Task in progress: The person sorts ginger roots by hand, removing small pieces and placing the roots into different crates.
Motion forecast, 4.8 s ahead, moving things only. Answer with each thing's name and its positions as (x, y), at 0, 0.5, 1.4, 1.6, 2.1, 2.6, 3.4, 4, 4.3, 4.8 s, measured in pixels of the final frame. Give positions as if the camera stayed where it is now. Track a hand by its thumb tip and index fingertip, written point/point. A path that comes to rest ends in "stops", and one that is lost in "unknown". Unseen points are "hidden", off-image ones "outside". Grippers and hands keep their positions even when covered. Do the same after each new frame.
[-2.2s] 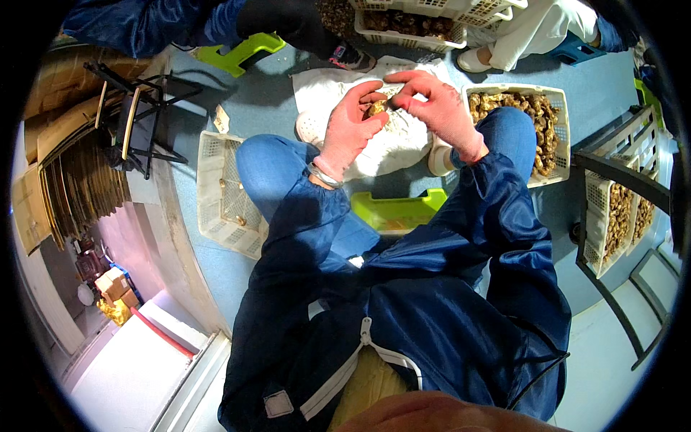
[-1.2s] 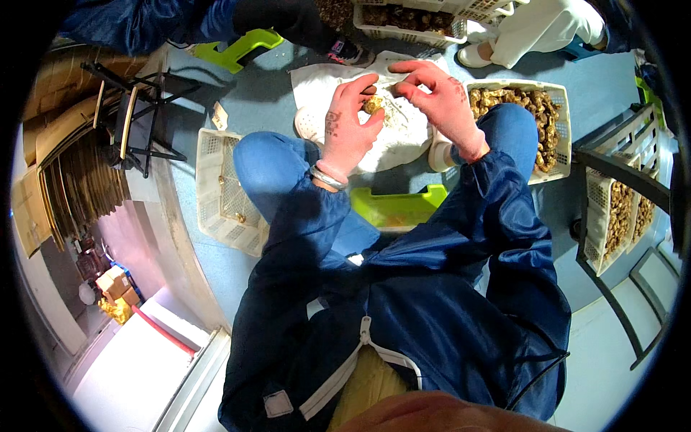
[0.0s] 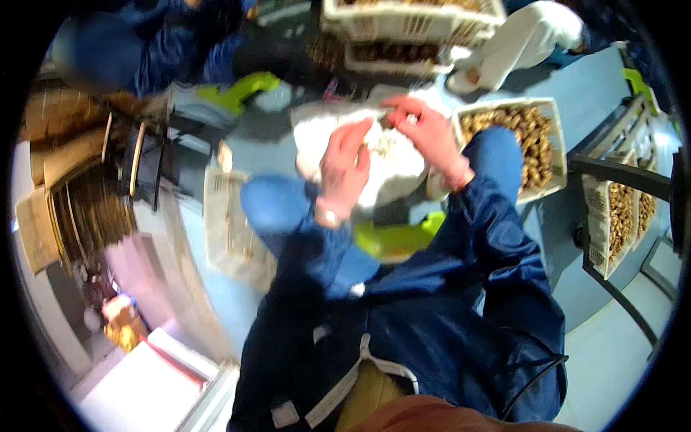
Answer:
small metal scraper blade: (387, 120) (369, 126) (371, 129) (366, 132) (362, 139) (372, 125) (364, 136) stops
left hand: (359, 152)/(360, 125) (355, 142)/(349, 118) (350, 146)/(356, 124) (347, 150)/(360, 129) (348, 140)/(362, 130) (346, 133)/(362, 129) (337, 126)/(358, 137) (334, 125)/(356, 139) (334, 125)/(355, 138) (342, 135)/(357, 128)
right hand: (385, 124)/(382, 126) (378, 122)/(374, 119) (379, 127)/(375, 123) (375, 129)/(370, 125) (376, 131)/(374, 128) (379, 124)/(375, 124) (372, 135)/(370, 134) (371, 135)/(371, 133) (370, 136)/(369, 135) (372, 133)/(365, 128)

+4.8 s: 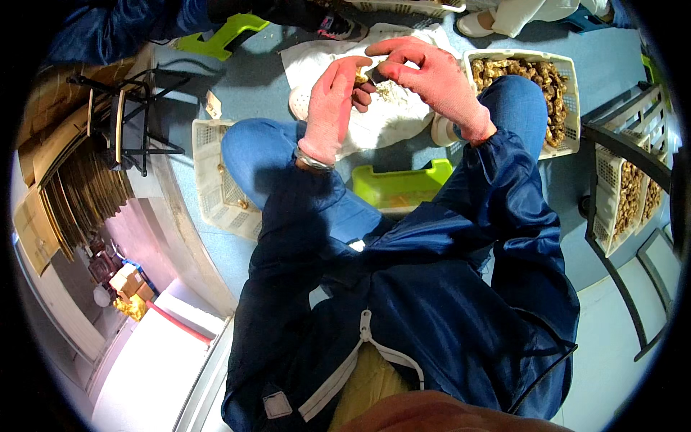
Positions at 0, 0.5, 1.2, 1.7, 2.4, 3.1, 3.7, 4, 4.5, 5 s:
small peeled ginger piece: (361, 77) (356, 74) (357, 80) (190, 153) hidden hidden hidden (234, 176) stops
small metal scraper blade: (375, 75) (374, 72) (387, 57) (394, 63) (389, 66) (419, 64) (436, 48) (397, 47) (376, 60) (394, 59)
handful of unpeeled ginger roots: hidden hidden hidden hidden hidden outside outside (328, 41) (359, 81) (368, 78)
left hand: (350, 70)/(368, 63) (352, 90)/(367, 59) (352, 76)/(371, 62) (187, 157)/(193, 148) outside outside outside (303, 6)/(336, 16) (351, 57)/(364, 52) (350, 52)/(375, 51)
right hand: (387, 69)/(378, 64) (385, 69)/(377, 57) (392, 59)/(386, 54) (398, 61)/(398, 60) (396, 69)/(394, 64) (438, 72)/(431, 67) (446, 52)/(437, 40) (417, 45)/(404, 38) (390, 61)/(380, 52) (403, 53)/(396, 55)

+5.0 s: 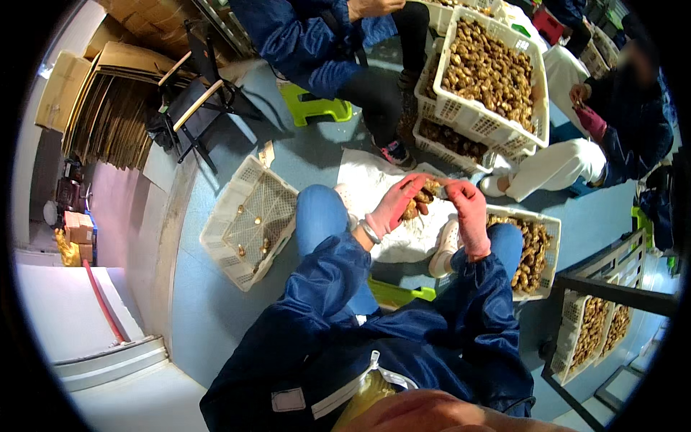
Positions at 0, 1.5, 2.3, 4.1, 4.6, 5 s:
handful of unpeeled ginger roots: (421, 198) (423, 206) (424, 205) (414, 213) stops
left hand: (420, 175)/(432, 181) (426, 205)/(438, 196) (430, 197)/(438, 183) (426, 212)/(430, 199) (425, 214)/(428, 199) (423, 216)/(423, 199)
right hand: (450, 189)/(444, 189) (465, 190)/(457, 195) (459, 190)/(452, 183) (447, 198)/(445, 200) (441, 199)/(441, 200) (441, 199)/(442, 202)

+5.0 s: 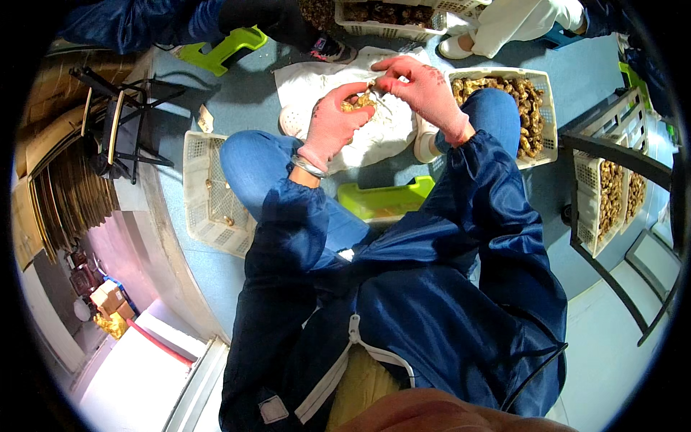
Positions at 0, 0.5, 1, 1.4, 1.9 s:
right hand: (382, 83)/(387, 85) (381, 80)/(376, 73) (382, 83)/(384, 83) (378, 88)/(382, 87) (375, 92)/(380, 91)

